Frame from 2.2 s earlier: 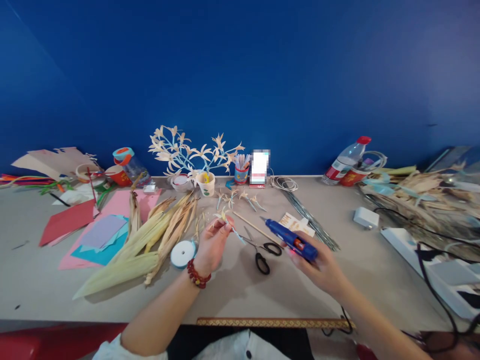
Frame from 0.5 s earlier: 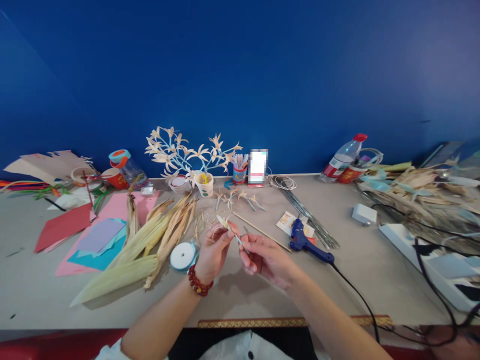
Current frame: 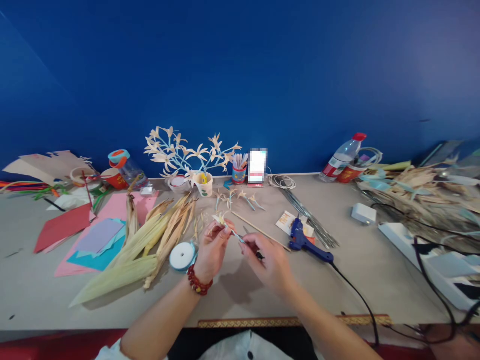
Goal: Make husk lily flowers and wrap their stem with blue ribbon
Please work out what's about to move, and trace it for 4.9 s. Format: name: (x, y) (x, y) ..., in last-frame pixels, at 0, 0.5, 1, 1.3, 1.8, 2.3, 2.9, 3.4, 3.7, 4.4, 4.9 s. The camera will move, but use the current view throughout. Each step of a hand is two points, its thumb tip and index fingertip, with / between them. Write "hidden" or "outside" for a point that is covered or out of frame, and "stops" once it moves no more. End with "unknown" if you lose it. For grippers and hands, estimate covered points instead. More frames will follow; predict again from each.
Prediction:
right hand: (245, 246)/(242, 246) (244, 241)/(244, 253) (244, 244)/(241, 250) (244, 237)/(245, 253) (243, 247)/(242, 248) (243, 236)/(244, 253) (242, 238)/(246, 256) (242, 236)/(242, 256) (243, 238)/(241, 257) (241, 243)/(239, 249) (242, 242)/(239, 256)

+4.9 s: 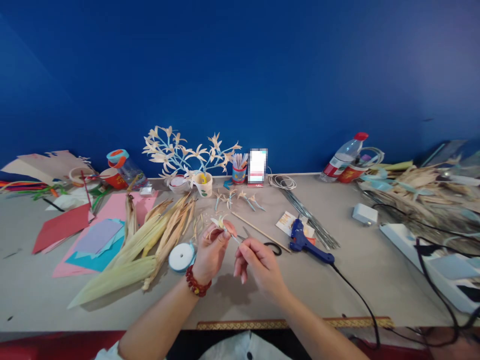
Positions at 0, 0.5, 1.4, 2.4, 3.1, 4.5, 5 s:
husk lily with blue stem: (224, 226) (225, 224) (242, 199) stops
left hand: (230, 232)/(229, 234) (230, 228)/(230, 230) (239, 230)/(237, 224) (239, 231)/(240, 238) (251, 277)/(257, 248) (269, 286)/(277, 261) (268, 287)/(276, 261)
right hand: (241, 243)/(238, 257) (240, 246)/(239, 255) (252, 214)/(252, 218) (243, 234)/(244, 241) (255, 243)/(250, 237) unknown

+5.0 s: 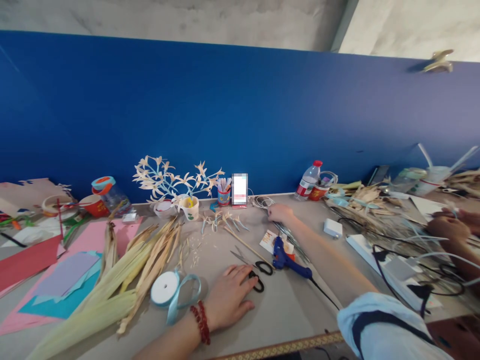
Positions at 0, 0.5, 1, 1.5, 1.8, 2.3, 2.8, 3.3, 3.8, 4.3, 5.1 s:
husk lily with blue stem: (238, 220) (238, 220) (238, 220) (238, 220) (238, 220) (238, 220) (238, 220) (236, 221) (228, 238) (231, 243) (229, 242)
thin floral wire: hidden hidden hidden hidden (275, 180) (225, 263) (216, 266) (214, 264) (225, 269) (225, 270) (223, 266)
left hand: (255, 310)/(260, 281) (254, 310)/(260, 281) (254, 310)/(260, 280) (254, 309)/(260, 280) (253, 308)/(260, 279) (226, 252)/(226, 256) (223, 253)/(222, 254) (221, 255)/(221, 258) (229, 263)/(230, 261) (228, 261)/(229, 265) (224, 261)/(226, 268)
right hand: (268, 218)/(269, 214) (269, 210)/(269, 207) (267, 213)/(267, 210) (261, 209)/(263, 205) (275, 183)/(274, 184) (226, 267)/(231, 261) (239, 233)/(241, 237) (234, 230)/(240, 232) (225, 246)/(232, 248) (226, 250)/(230, 251) (225, 252)/(228, 251)

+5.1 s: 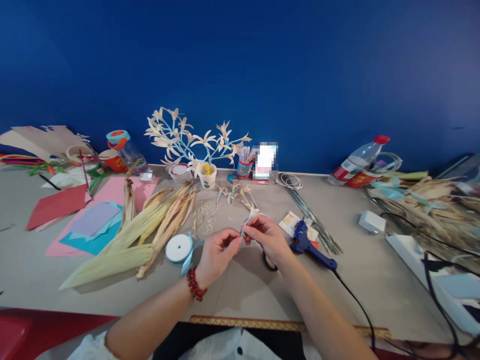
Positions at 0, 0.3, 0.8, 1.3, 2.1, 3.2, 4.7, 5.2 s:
blue hot glue gun: (306, 244) (306, 244) (306, 244) (306, 244) (306, 244) (306, 244) hidden (282, 262)
thin floral wire: (239, 242) (239, 242) (239, 243) (239, 244) (238, 265) (235, 258) (237, 258) (239, 255)

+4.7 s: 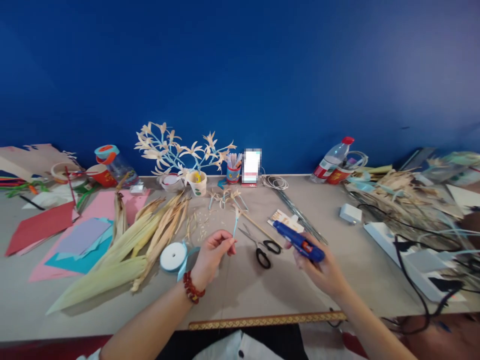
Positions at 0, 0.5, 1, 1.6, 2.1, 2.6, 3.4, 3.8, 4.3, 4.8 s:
blue hot glue gun: hidden (269, 257) (268, 256) (269, 255) (269, 253) (268, 253) (269, 254) (279, 245) (294, 240) (292, 240)

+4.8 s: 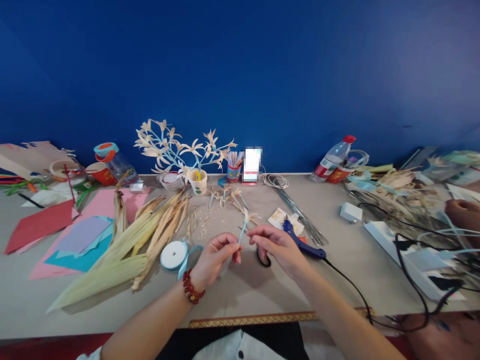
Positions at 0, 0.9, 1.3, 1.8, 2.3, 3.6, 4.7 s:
thin floral wire: (233, 260) (230, 269) (228, 273) (226, 277) (227, 278) (226, 277) (230, 274)
right hand: (255, 238)/(251, 236) (244, 234)/(245, 236) stops

